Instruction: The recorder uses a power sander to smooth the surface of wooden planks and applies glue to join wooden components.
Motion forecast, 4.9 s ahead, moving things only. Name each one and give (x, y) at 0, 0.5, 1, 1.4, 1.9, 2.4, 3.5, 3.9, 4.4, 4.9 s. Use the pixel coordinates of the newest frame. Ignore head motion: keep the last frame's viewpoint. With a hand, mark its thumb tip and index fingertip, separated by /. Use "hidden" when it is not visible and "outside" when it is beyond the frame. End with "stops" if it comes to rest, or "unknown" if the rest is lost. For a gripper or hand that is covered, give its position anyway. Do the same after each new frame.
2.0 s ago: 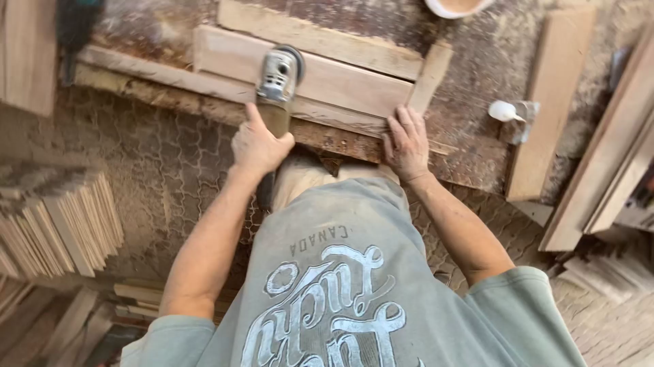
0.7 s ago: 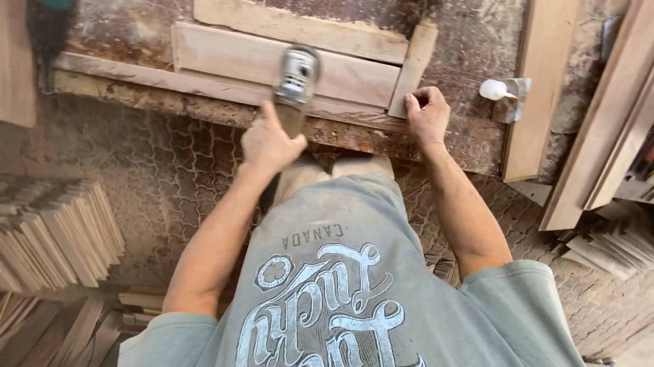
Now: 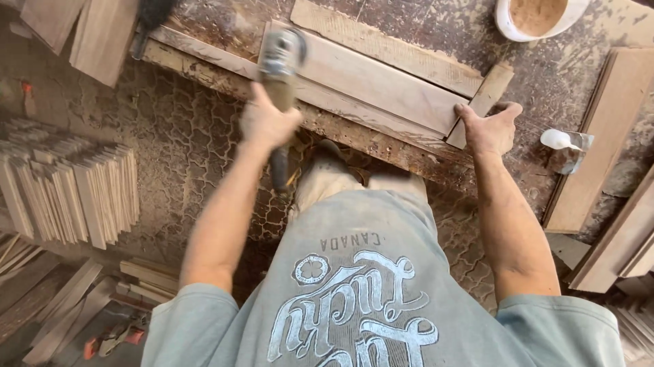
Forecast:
olive-green power sander: (278, 75) (398, 123) (343, 96) (297, 88) (410, 134) (257, 89) (257, 95) (341, 123) (325, 114) (326, 88)
left hand: (297, 115)/(260, 86) (378, 159)/(367, 129) (336, 138)/(313, 104) (300, 128)/(279, 104) (391, 169)/(381, 135) (274, 121)/(241, 97) (276, 126)/(244, 104) (335, 158)/(321, 135) (329, 152)/(299, 122) (330, 127)/(303, 97)
right hand: (458, 105)/(499, 105) (481, 99)/(495, 111) (460, 101)/(498, 107) (461, 103)/(489, 108) (457, 103)/(489, 102) (459, 106)/(493, 107) (460, 104)/(494, 105) (461, 103)/(490, 108) (461, 101)/(496, 103) (419, 120)/(436, 91)

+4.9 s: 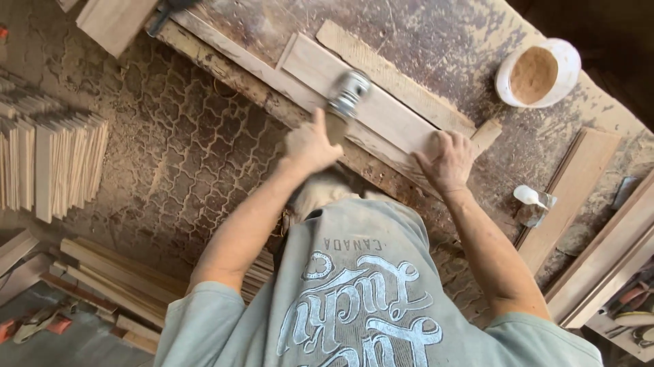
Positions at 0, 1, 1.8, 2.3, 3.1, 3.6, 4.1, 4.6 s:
olive-green power sander: (340, 110) (201, 193) (219, 157) (257, 184) (266, 209) (249, 151) (313, 100) (427, 169)
pale wooden plank: (366, 102) outside outside hidden hidden hidden hidden hidden
tan wooden plank with crack: (565, 199) (565, 199) (565, 199) (589, 206) (380, 112) (359, 99) (385, 115) (385, 115)
left hand: (337, 146)/(316, 113) (212, 197)/(216, 201) (228, 165)/(223, 176) (266, 191)/(256, 195) (286, 220)/(258, 219) (267, 182)/(247, 163) (320, 135)/(290, 100) (406, 201)/(401, 173)
right hand: (416, 156)/(436, 134) outside (394, 196)/(399, 197) (512, 247)/(561, 257) (407, 141)/(424, 133) (394, 151)/(403, 110) (405, 185)/(412, 172) (437, 201)/(449, 192)

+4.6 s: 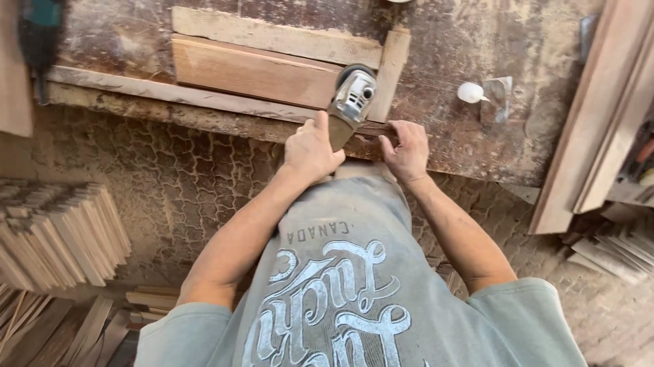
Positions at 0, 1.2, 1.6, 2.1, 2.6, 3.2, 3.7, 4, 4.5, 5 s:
olive-green power sander: (346, 112) (335, 125) (184, 108) (298, 129) (265, 125) (222, 125) (305, 137) (149, 122) outside outside
left hand: (340, 153)/(322, 127) (329, 156)/(312, 133) (225, 140)/(198, 121) (301, 160)/(275, 134) (282, 157)/(257, 135) (244, 156)/(220, 137) (314, 173)/(295, 140) (216, 151)/(175, 134) (0, 213)/outside outside
right hand: (382, 139)/(389, 124) (386, 76)/(404, 87) (375, 78)/(402, 84) (372, 80)/(398, 84) (375, 79)/(400, 83) (376, 79)/(400, 84) (378, 83)/(401, 83) (379, 82)/(400, 80) (151, 224)/(147, 200) (167, 199)/(142, 167)

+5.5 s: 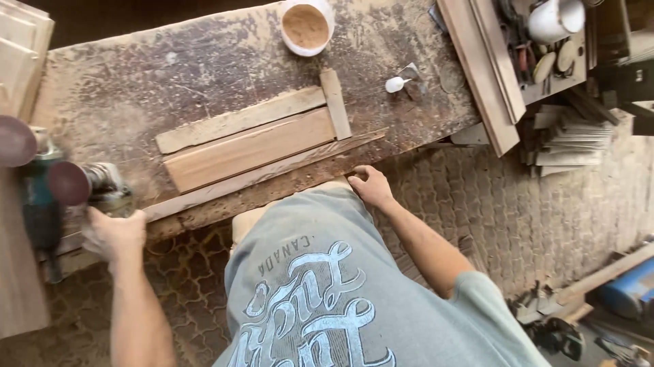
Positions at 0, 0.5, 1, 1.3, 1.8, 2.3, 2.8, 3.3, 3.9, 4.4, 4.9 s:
olive-green power sander: (100, 199) (123, 222) stops
small white glue bottle: (394, 85) (394, 85) (327, 158) (281, 176) (244, 178) (255, 186) (242, 184) (241, 179) (293, 168) (285, 155) (298, 146)
left hand: (138, 211)/(101, 210) (166, 209)/(142, 218) (328, 155)/(317, 143) (277, 157)/(270, 157) (233, 157)/(222, 159) (246, 166)/(229, 165) (237, 163)/(220, 162) (234, 161)/(225, 163) (290, 151)/(282, 163) (281, 144)/(275, 149) (294, 137)/(291, 138)
right hand: (352, 181)/(357, 172) (385, 90)/(409, 67) (319, 158)/(315, 142) (303, 48)/(298, 48) (300, 10)/(313, 23) (251, 133)/(246, 136) (243, 177)/(224, 163) (312, 167)/(294, 125) (331, 153)/(312, 121) (348, 152)/(331, 120) (347, 151)/(330, 121)

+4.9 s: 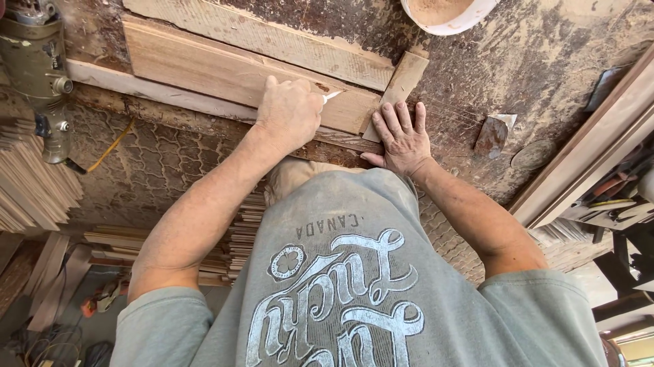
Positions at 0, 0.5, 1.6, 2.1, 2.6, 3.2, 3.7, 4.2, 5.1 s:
small white glue bottle: (320, 101) (299, 101) (275, 110) (283, 116) (243, 96) (232, 89) (236, 85) (231, 85) (224, 70)
folded sandpaper piece: (495, 134) (495, 134) (495, 134) (495, 134) (495, 134) (495, 134) (495, 134) (530, 141) (500, 116)
left hand: (316, 110)/(312, 108) (298, 109)/(290, 111) (281, 114)/(273, 119) (288, 122)/(279, 127) (254, 95)/(248, 98) (246, 90)/(239, 89) (249, 89)/(241, 96) (246, 86)/(242, 88) (236, 69)/(236, 78)
right hand: (362, 154)/(371, 113) (362, 154)/(372, 114) (363, 153)/(374, 112) (364, 155)/(375, 113) outside (378, 63)/(371, 81) (460, 136)/(497, 123) (502, 133)/(551, 149) (489, 133)/(489, 138)

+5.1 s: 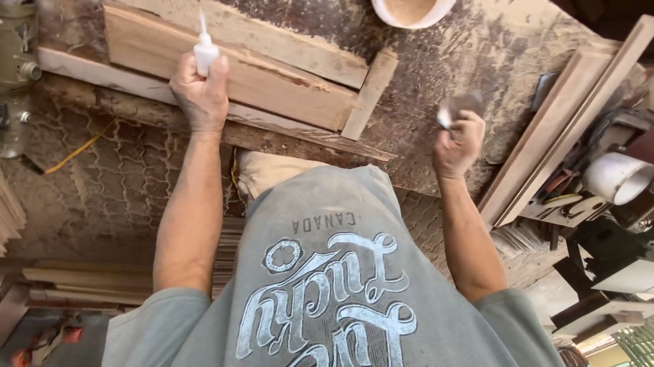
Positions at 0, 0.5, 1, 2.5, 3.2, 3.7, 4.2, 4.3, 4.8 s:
small white glue bottle: (205, 57) (203, 51) (194, 45) (193, 44) (207, 44) (284, 93) (289, 94) (290, 97) (285, 97)
folded sandpaper piece: (460, 110) (392, 105) (329, 98) (280, 84) (307, 92) (405, 122) stops
left hand: (218, 57)/(218, 67) (214, 51)/(213, 61) (206, 46)/(202, 60) (204, 47)/(201, 42) (221, 46)/(211, 61) (288, 104)/(275, 100) (293, 106)/(280, 102) (294, 109)/(279, 106) (290, 108)/(272, 109)
right hand: (452, 126)/(452, 129) (388, 105)/(415, 79) (337, 98)/(332, 86) (290, 88)/(283, 67) (322, 91)/(311, 76) (418, 125)/(411, 107) (417, 112)/(419, 97) (417, 112)/(418, 98) (407, 115)/(418, 99)

